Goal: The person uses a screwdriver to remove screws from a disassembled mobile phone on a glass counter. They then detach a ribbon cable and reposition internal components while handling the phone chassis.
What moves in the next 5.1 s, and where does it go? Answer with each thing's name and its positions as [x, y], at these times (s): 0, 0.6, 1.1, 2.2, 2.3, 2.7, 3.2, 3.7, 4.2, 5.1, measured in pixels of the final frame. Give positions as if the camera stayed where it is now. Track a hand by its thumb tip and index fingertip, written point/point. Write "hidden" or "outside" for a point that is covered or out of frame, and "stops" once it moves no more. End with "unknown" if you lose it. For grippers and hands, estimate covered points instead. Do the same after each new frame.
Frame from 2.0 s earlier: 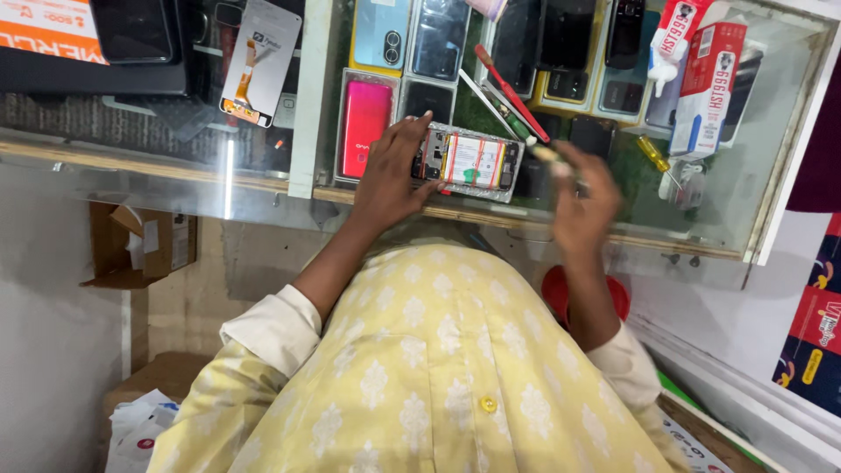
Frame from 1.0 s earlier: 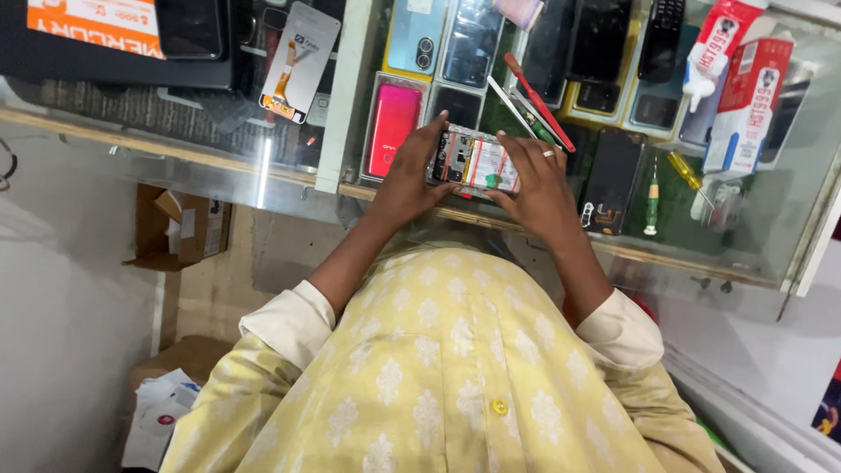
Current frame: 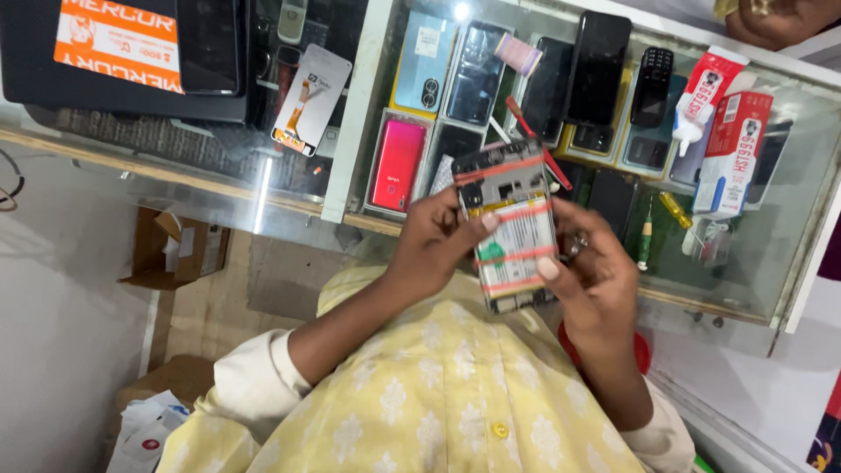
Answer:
opened phone chassis with battery: [510, 226] [508, 264] [495, 255] [481, 238] [479, 239] [481, 259] [478, 258] [482, 246] [490, 239] [487, 240]
red rubber band: [499, 168] [512, 205] [503, 196] [488, 178] [487, 181] [495, 205] [494, 204] [496, 200] [504, 193] [504, 192]
red rubber band: [515, 285] [500, 323] [482, 311] [473, 289] [471, 289] [466, 304] hidden hidden hidden hidden
red rubber band: [515, 256] [498, 297] [487, 285] [478, 263] [479, 264] hidden hidden hidden hidden hidden
red rubber band: [515, 214] [519, 256] [512, 247] [494, 225] [491, 227] hidden hidden hidden hidden hidden
left hand: [491, 219]/[500, 201] [493, 234]/[513, 232] [498, 219]/[509, 202] [494, 192]/[526, 181] [494, 195]/[523, 185] [514, 226]/[525, 224] [513, 223]/[516, 230] [502, 236]/[516, 217] [505, 233]/[526, 196] [514, 226]/[520, 205]
right hand: [540, 261]/[555, 205] [533, 296]/[557, 247] [516, 283]/[524, 239] [595, 397]/[614, 390] [580, 346]/[592, 327] [517, 212]/[521, 203] [517, 213]/[519, 202] [519, 216]/[518, 198] [526, 202]/[524, 188] [521, 198]/[524, 189]

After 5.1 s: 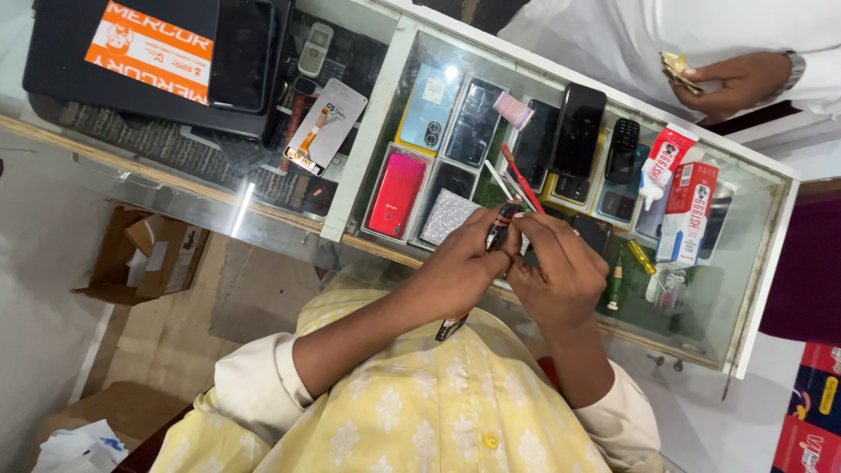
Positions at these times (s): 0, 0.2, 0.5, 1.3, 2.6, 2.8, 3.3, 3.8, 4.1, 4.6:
opened phone chassis with battery: [484, 263] [485, 263] [485, 262] [491, 241] [480, 228] [498, 239] [451, 251] [464, 254] [449, 246] [454, 247]
red rubber band: [502, 221] [502, 221] [503, 221] [508, 222] [476, 228] [511, 203] [490, 219] [497, 209] [489, 217] [516, 206]
left hand: [508, 252]/[514, 235] [504, 255]/[515, 234] [506, 256]/[518, 231] [504, 249]/[521, 198] [474, 245]/[492, 189] [482, 263]/[504, 203] [462, 230]/[480, 210] [474, 237]/[490, 213] [455, 227]/[475, 211] [468, 236]/[490, 223]
right hand: [516, 227]/[522, 218] [516, 227]/[524, 219] [515, 229]/[524, 220] [523, 236]/[531, 228] [502, 265]/[486, 233] [548, 205]/[527, 193] [533, 238]/[520, 245] [553, 197]/[545, 211] [540, 241]/[529, 249] [548, 191]/[540, 191]

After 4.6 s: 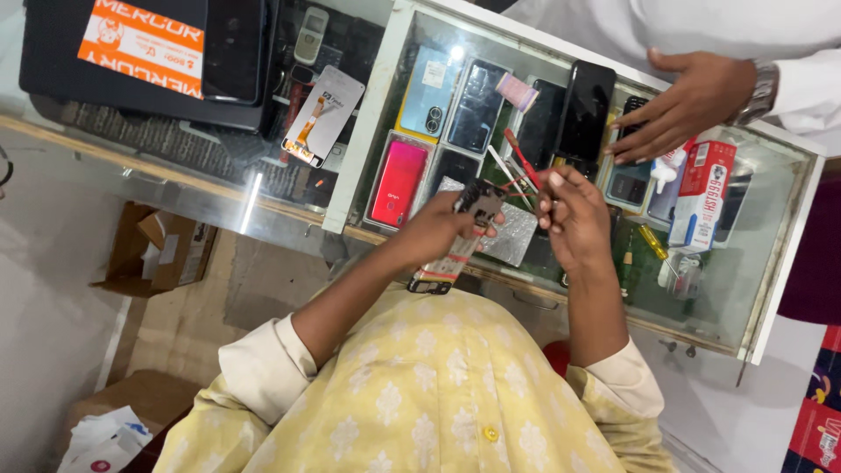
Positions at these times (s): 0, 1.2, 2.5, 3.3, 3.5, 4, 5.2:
opened phone chassis with battery: [457, 236] [459, 209] [468, 207] [476, 293] [475, 283] [472, 275] [453, 242]
red rubber band: [520, 192] [553, 212] [553, 212] hidden hidden hidden hidden
red rubber band: hidden [463, 263] [488, 259] [513, 262] [498, 246] [486, 237] [478, 218]
red rubber band: hidden [461, 234] [482, 232] [503, 299] [492, 286] hidden [453, 236]
red rubber band: hidden [469, 193] [478, 194] [461, 308] [462, 303] [468, 297] [451, 262]
left hand: [471, 224]/[494, 211] [456, 194]/[494, 142] [461, 198]/[473, 161] [498, 283]/[526, 270] [493, 278]/[515, 274] [495, 264]/[506, 264] [463, 227]/[476, 222]
right hand: [554, 176]/[545, 176] outside [499, 247]/[494, 231] [516, 267]/[509, 230] [502, 252]/[520, 202] [503, 246]/[513, 246] [537, 237]/[520, 239]

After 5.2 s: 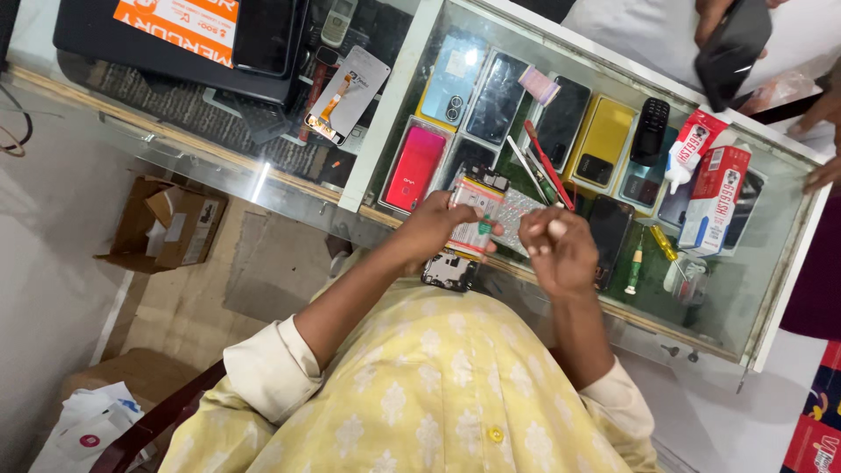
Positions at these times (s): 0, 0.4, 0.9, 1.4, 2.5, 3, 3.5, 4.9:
opened phone chassis with battery: [468, 227] [481, 220] [468, 221] [481, 225] [479, 235] [490, 234] [498, 215] [472, 224]
red rubber band: [497, 201] [529, 193] [490, 199] [509, 207] [576, 193] [577, 193] [577, 193] hidden
red rubber band: [468, 221] [472, 221] [478, 220] [484, 220] [485, 227] [492, 216] [494, 211] [493, 198]
left hand: [479, 212]/[491, 209] [489, 232]/[509, 206] [485, 223]/[494, 220] [488, 211]/[506, 210] [482, 240]/[509, 225] [486, 245]/[508, 229] [499, 234]/[505, 237] [477, 222]/[492, 192]
right hand: [553, 225]/[535, 226] [578, 175]/[561, 168] [521, 243]/[509, 210] [580, 224]/[565, 236] [589, 199]/[590, 189] [515, 231]/[518, 221] [505, 222]/[514, 221] [517, 249]/[511, 183]

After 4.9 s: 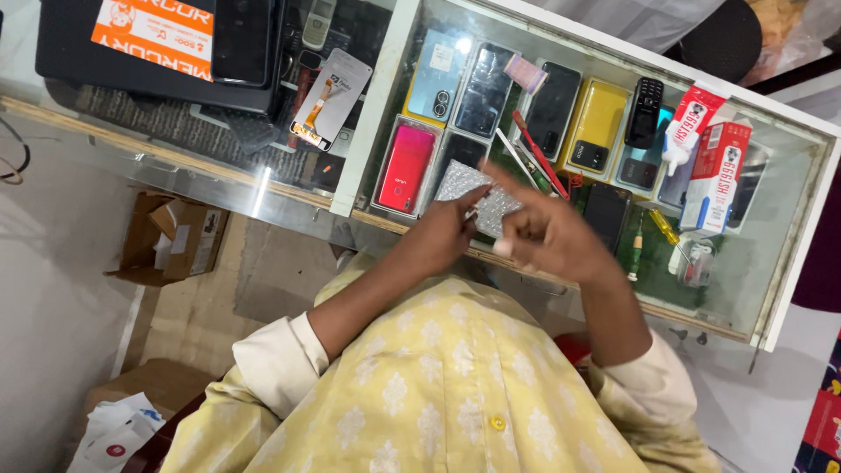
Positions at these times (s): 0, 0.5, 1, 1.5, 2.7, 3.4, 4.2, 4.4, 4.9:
opened phone chassis with battery: [467, 221] [458, 193] [488, 207] [455, 200] [460, 189] [506, 188] [506, 237] [501, 228] [500, 215]
red rubber band: [484, 194] [479, 192] [524, 164] [494, 223] [568, 181] hidden hidden hidden hidden
red rubber band: hidden hidden hidden hidden [461, 217] [518, 189] [520, 224] [510, 218] [495, 207]
left hand: [471, 218]/[484, 187] [462, 202]/[478, 192] [480, 229]/[497, 211] [459, 206]/[474, 200] [468, 195]/[485, 177] [445, 185]/[482, 174] [513, 243]/[529, 234] [507, 235]/[522, 227] [505, 231]/[506, 218]
right hand: [510, 245]/[501, 178] [563, 215]/[559, 236] [571, 157]/[548, 130] [547, 262]/[520, 238] [571, 176]/[579, 180] [542, 188]/[537, 180] [533, 201]/[529, 179] [544, 188]/[568, 161] [509, 220]/[514, 214]

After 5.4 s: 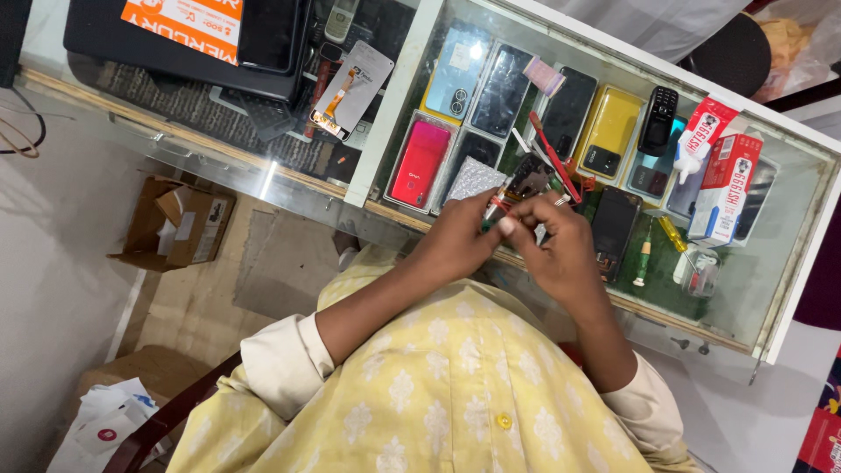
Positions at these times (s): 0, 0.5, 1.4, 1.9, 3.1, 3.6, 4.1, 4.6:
opened phone chassis with battery: [510, 204] [506, 211] [502, 217] [538, 220] [546, 203] [550, 212] [520, 205] [525, 206]
red rubber band: [502, 205] [517, 198] [510, 201] [539, 214] [538, 212] [577, 214] [527, 196] [539, 206]
left hand: [506, 227]/[511, 198] [489, 233]/[510, 187] [506, 224]/[517, 212] [536, 234]/[553, 224] [528, 224]/[544, 202] [536, 234]/[556, 216] [503, 225]/[522, 202] [527, 218]/[544, 205]
right hand: [507, 222]/[513, 217] [532, 199]/[524, 176] [557, 248]/[538, 251] [762, 383]/[797, 363] [537, 230]/[536, 224] [646, 184]/[630, 184] [546, 252]/[544, 199] [620, 225]/[609, 247]

